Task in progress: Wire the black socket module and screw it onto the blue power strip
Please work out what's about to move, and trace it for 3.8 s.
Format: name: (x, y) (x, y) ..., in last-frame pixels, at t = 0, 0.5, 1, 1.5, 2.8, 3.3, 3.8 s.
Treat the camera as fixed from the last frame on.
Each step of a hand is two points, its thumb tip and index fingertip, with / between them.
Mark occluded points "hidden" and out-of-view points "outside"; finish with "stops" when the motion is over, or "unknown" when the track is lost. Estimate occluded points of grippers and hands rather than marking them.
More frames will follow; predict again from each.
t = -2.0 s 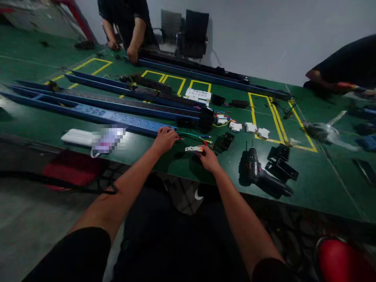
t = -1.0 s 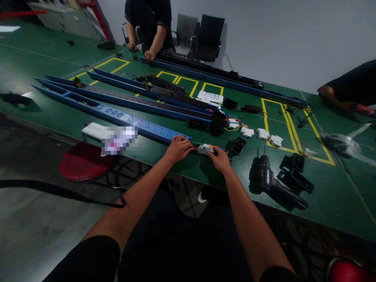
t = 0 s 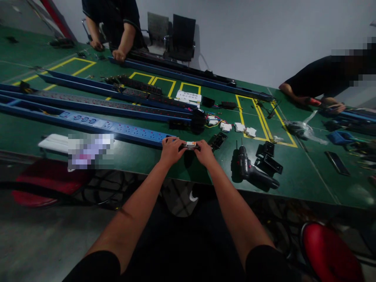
black cordless drill: (251, 170) (251, 170) (246, 169) (211, 159) (152, 132) (153, 132) hidden
right hand: (195, 149)/(192, 144) (252, 165)/(249, 152) (251, 178)/(251, 163) (228, 154)/(231, 146) (191, 137)/(198, 133) (189, 139)/(198, 134) unknown

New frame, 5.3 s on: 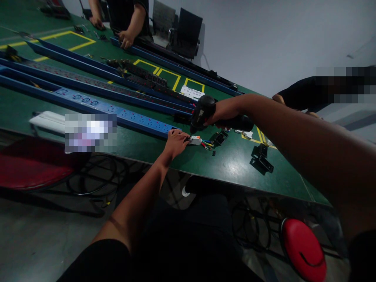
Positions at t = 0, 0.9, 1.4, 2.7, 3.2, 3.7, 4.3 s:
black cordless drill: (209, 112) (208, 111) (207, 111) (210, 113) (209, 111) (230, 142) (244, 163)

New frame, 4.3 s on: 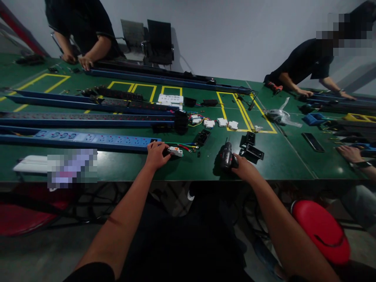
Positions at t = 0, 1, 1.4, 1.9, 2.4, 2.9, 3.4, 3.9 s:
black cordless drill: (227, 157) (232, 162) (232, 162) (232, 162) (232, 162) (232, 162) (228, 160) (237, 148)
left hand: (172, 153)/(170, 148) (171, 149)/(167, 147) (171, 150)/(168, 147) (179, 152)/(177, 145) (185, 155)/(184, 151) stops
right hand: (233, 168)/(234, 154) (193, 150)/(194, 150) (192, 152)/(191, 153) (192, 155)/(191, 154) (192, 155)/(190, 154) (191, 155)/(190, 154) (235, 171)/(237, 156) (229, 160)/(228, 155)

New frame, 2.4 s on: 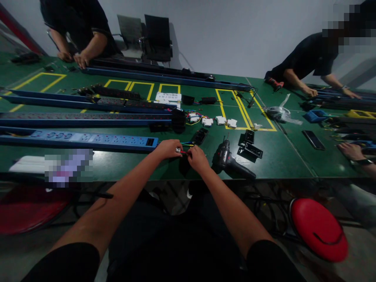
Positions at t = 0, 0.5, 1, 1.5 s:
black cordless drill: (229, 161) (229, 161) (225, 159) (234, 147)
right hand: (189, 154)/(188, 153) (188, 154)/(187, 153) (233, 170)/(234, 155) (225, 160)/(225, 154)

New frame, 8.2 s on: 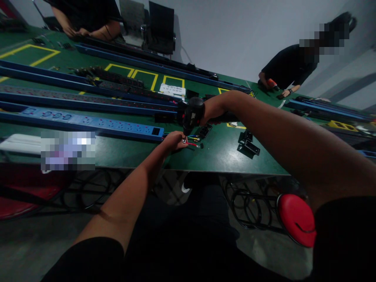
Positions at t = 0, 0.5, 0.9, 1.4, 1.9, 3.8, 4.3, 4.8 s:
white circuit breaker module with red wires: (184, 139) (184, 139) (184, 139) (184, 140) (184, 139) (181, 141) (179, 145) (180, 141)
black cordless drill: (196, 112) (196, 112) (196, 113) (196, 113) (196, 113) (227, 161) (225, 154) (230, 156)
left hand: (188, 145)/(186, 144) (189, 146)/(186, 144) (188, 145)/(186, 143) (188, 146)/(185, 144) (188, 145)/(186, 144) (178, 144)/(181, 139) (176, 150)/(179, 135) (176, 145)/(180, 134)

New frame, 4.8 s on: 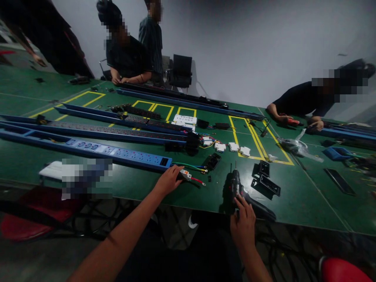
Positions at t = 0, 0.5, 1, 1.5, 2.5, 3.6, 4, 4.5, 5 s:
white circuit breaker module with red wires: (185, 175) (186, 172) (185, 173) (182, 173) (183, 178) (186, 162) (188, 173) stops
black plastic module cover: (173, 146) (173, 146) (174, 144) (188, 164) (186, 170) (179, 157) (184, 167) stops
small black plastic clip: (210, 179) hidden hidden hidden hidden (210, 179) (209, 182) (203, 200) (194, 196)
left hand: (181, 179)/(185, 167) (177, 177)/(184, 167) (178, 176)/(183, 169) (173, 175)/(179, 167) (177, 177)/(181, 164) (182, 169)/(180, 156) (181, 177)/(184, 164) (181, 176)/(183, 163) (182, 175)/(183, 161)
right hand: (236, 213)/(235, 197) (195, 159)/(192, 156) (178, 150)/(175, 147) (187, 172)/(190, 169) (190, 184)/(193, 168) (209, 181)/(212, 179) (210, 184)/(211, 183) (202, 205)/(206, 204) (191, 200)/(195, 198)

